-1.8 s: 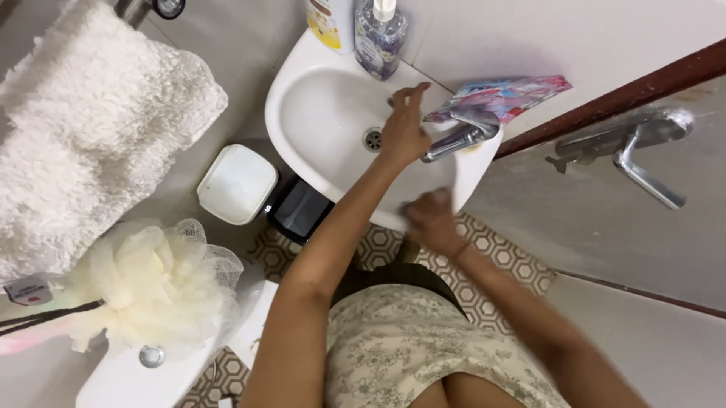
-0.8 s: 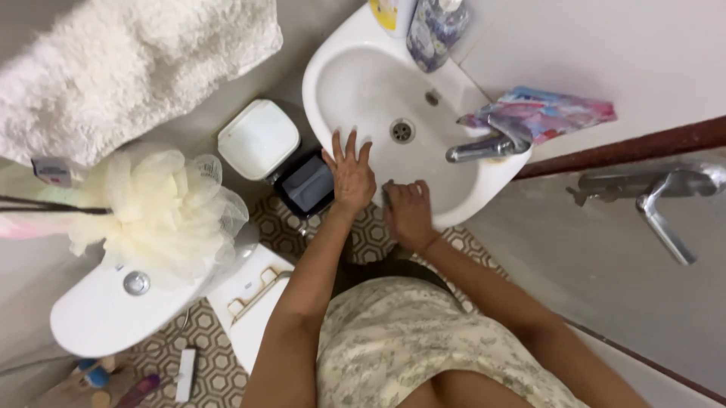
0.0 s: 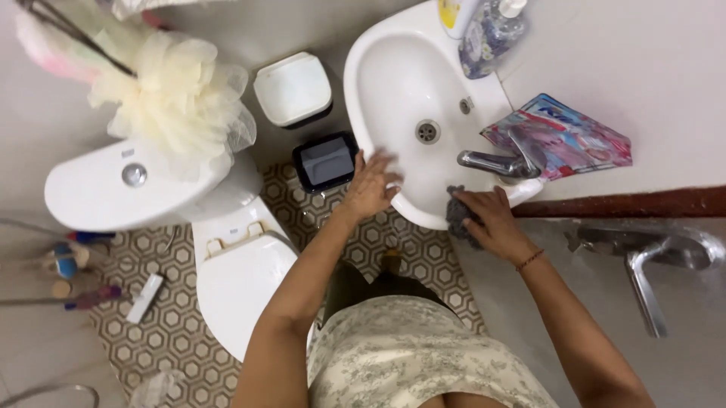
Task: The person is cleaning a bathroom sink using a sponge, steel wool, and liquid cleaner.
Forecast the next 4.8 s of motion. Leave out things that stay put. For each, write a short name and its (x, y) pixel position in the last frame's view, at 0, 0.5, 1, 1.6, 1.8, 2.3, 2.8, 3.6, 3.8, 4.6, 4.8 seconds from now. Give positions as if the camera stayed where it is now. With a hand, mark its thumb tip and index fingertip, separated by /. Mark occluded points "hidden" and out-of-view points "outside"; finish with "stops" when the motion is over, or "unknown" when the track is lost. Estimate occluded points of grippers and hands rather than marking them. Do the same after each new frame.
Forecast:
grey steel wool scrubber: (458, 213) (381, 173) (371, 153) (362, 141) (395, 201) (374, 165) (354, 120) (435, 211) (431, 214) (407, 205) (463, 210)
left hand: (394, 194)/(396, 179) (368, 172)/(368, 163) (358, 167)/(359, 163) (350, 166)/(354, 168) (348, 166)/(356, 167) (346, 161)/(343, 154) (339, 150)/(333, 143) (398, 175)/(388, 162) (401, 183)/(389, 174) (402, 194)/(399, 190) (410, 219)/(401, 194)
right hand: (464, 219)/(457, 193) (381, 189)/(385, 164) (369, 170)/(378, 145) (358, 160)/(371, 136) (385, 210)/(397, 178) (364, 170)/(381, 146) (346, 131)/(365, 107) (428, 234)/(433, 200) (420, 230)/(428, 200) (405, 224)/(413, 198) (454, 230)/(457, 207)

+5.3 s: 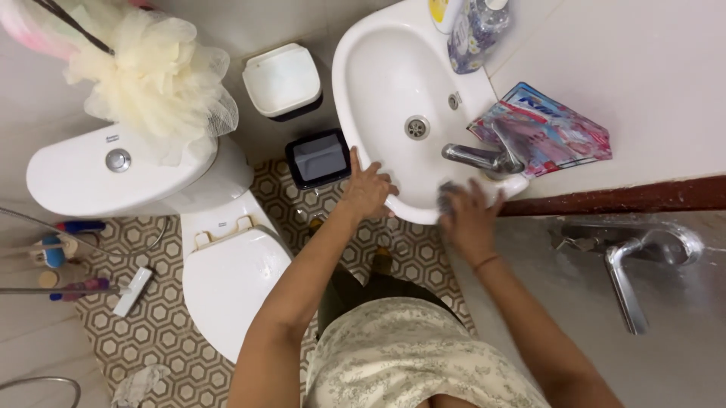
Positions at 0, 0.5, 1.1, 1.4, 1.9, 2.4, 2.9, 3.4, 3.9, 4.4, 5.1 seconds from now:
grey steel wool scrubber: (449, 198) (438, 188) (404, 143) (394, 142) (411, 123) (403, 113) (360, 56) (360, 45) outside (396, 48) (396, 96)
tall white pump bottle with yellow label: (445, 11) (445, 11) (445, 11) (445, 11) (445, 11) (445, 11) (445, 11) (445, 11) (445, 11) (445, 11) outside
left hand: (388, 219)/(394, 194) (396, 221)/(403, 197) (389, 199)/(378, 127) (378, 177)/(369, 98) (370, 173)/(365, 99) (368, 173)/(366, 98) (373, 170)/(364, 83) (369, 170)/(359, 83) (368, 171)/(362, 86) (374, 151)/(363, 77) outside
right hand: (437, 213)/(440, 194) (435, 194)/(439, 183) (401, 161)/(400, 136) (391, 161)/(392, 132) (399, 135)/(407, 108) (399, 146)/(401, 127) (355, 79)/(362, 51) (351, 65)/(368, 36) (387, 20)/outside (401, 62)/(405, 31) (393, 95)/(407, 83)

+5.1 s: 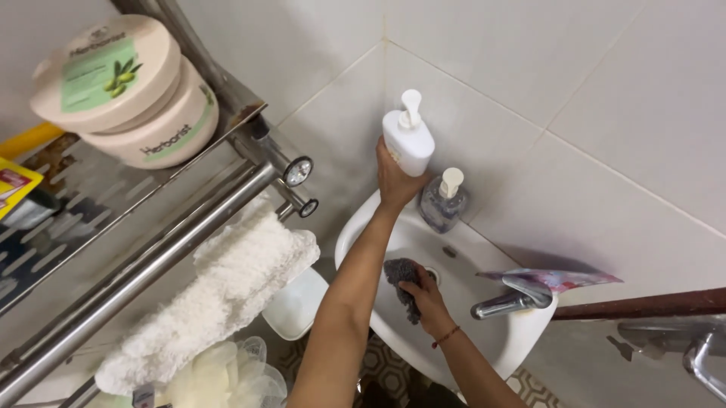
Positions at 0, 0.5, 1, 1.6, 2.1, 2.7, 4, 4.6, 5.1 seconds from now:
grey steel wool scrubber: (403, 280) (399, 215) (396, 201) (391, 176) (394, 185) (393, 285) (411, 288) (423, 203) (422, 212)
tall white pump bottle with yellow label: (406, 142) (364, 204) (351, 235) (354, 239) (357, 239) (379, 158) (397, 146) stops
clear purple floral hand soap pump bottle: (444, 203) (444, 203) (444, 203) (444, 203) (444, 203) (444, 203) (432, 198) (355, 283) (359, 260)
left hand: (430, 171)/(379, 131) (390, 224)/(337, 188) (376, 253)/(330, 213) (376, 260)/(327, 221) (378, 259)/(329, 219) (405, 180)/(355, 148) (449, 213)/(413, 176) (375, 285)/(331, 261) (379, 267)/(334, 243)
right hand: (401, 283)/(405, 263) (393, 241)/(395, 218) (379, 214)/(386, 194) (380, 199)/(380, 183) (382, 199)/(383, 184) (401, 291)/(395, 274) (415, 292)/(414, 272) (411, 219)/(414, 200) (413, 226)/(414, 212)

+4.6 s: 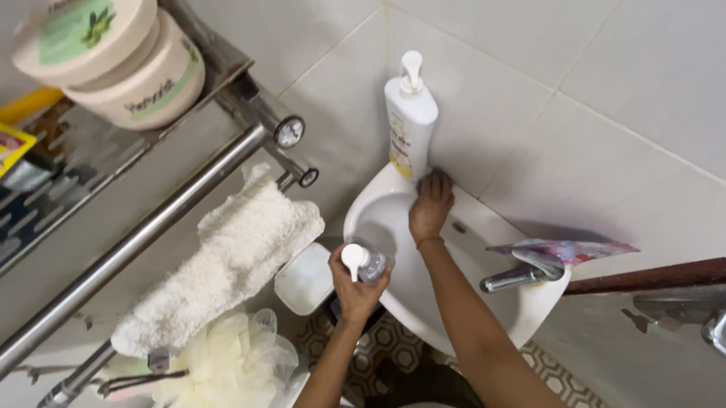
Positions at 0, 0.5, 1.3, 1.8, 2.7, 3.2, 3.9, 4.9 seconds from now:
grey steel wool scrubber: (437, 181) (436, 190) (455, 197) (453, 207) (459, 226) (456, 226) (459, 229) (458, 190)
clear purple floral hand soap pump bottle: (368, 264) (371, 241) (378, 246) (387, 247) stops
left hand: (388, 266)/(342, 243) (391, 248)/(345, 224) (397, 255)/(354, 227) (403, 263)/(370, 230) stops
right hand: (424, 198)/(427, 178) (427, 206)/(427, 190) (444, 215)/(444, 203) (444, 224)/(443, 210) (455, 255)/(448, 228) (457, 253)/(448, 226) (459, 257)/(450, 231) (432, 216)/(442, 190)

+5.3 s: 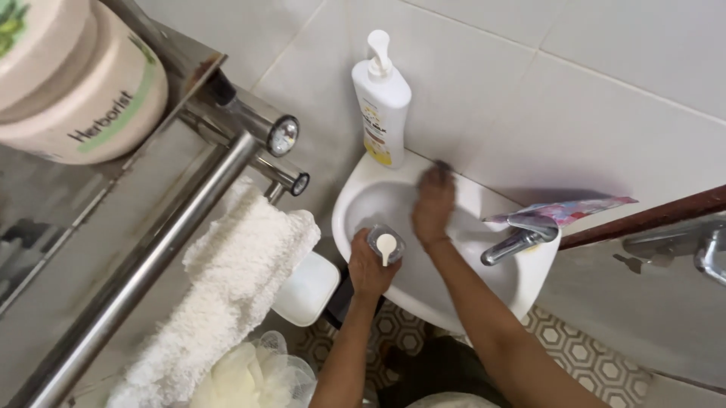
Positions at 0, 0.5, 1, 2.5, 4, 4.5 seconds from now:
grey steel wool scrubber: (440, 172) (434, 177) (422, 253) (456, 243) (450, 234) (441, 255)
clear purple floral hand soap pump bottle: (385, 244) (384, 244) (402, 240) (410, 237) (429, 245) (408, 242)
left hand: (399, 260)/(368, 229) (400, 260)/(367, 228) (418, 255)/(382, 218) (399, 229)/(382, 215) (445, 267)/(402, 231) (437, 265)/(376, 232)
right hand: (427, 199)/(426, 175) (425, 204)/(422, 179) (430, 252)/(432, 226) (433, 272)/(434, 224) (413, 260)/(443, 220) (425, 266)/(432, 241)

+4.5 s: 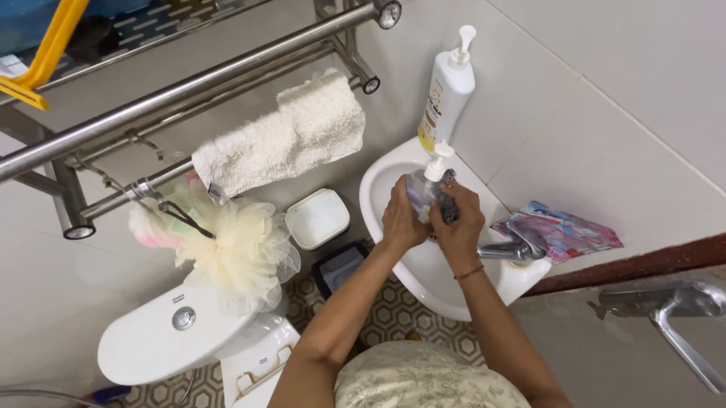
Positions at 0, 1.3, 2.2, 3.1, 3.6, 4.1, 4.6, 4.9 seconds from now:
grey steel wool scrubber: (448, 202) (443, 246) (517, 252) (521, 264) (476, 267) (457, 256) (456, 261) (469, 278)
clear purple floral hand soap pump bottle: (425, 195) (421, 187) (436, 219) (456, 251) (458, 260) (439, 226) (440, 227) (453, 243)
left hand: (440, 224)/(405, 176) (442, 205)/(408, 164) (430, 207)/(441, 203) (457, 256)/(458, 224) (475, 243)/(466, 230) (439, 212)/(432, 199) (452, 219)/(450, 209) (471, 253)/(468, 245)
right hand: (432, 206)/(446, 187) (460, 230)/(449, 226) (538, 240)/(520, 230) (544, 256)/(524, 241) (479, 261)/(492, 249) (475, 245)/(459, 239) (457, 252)/(460, 250) (470, 263)/(480, 249)

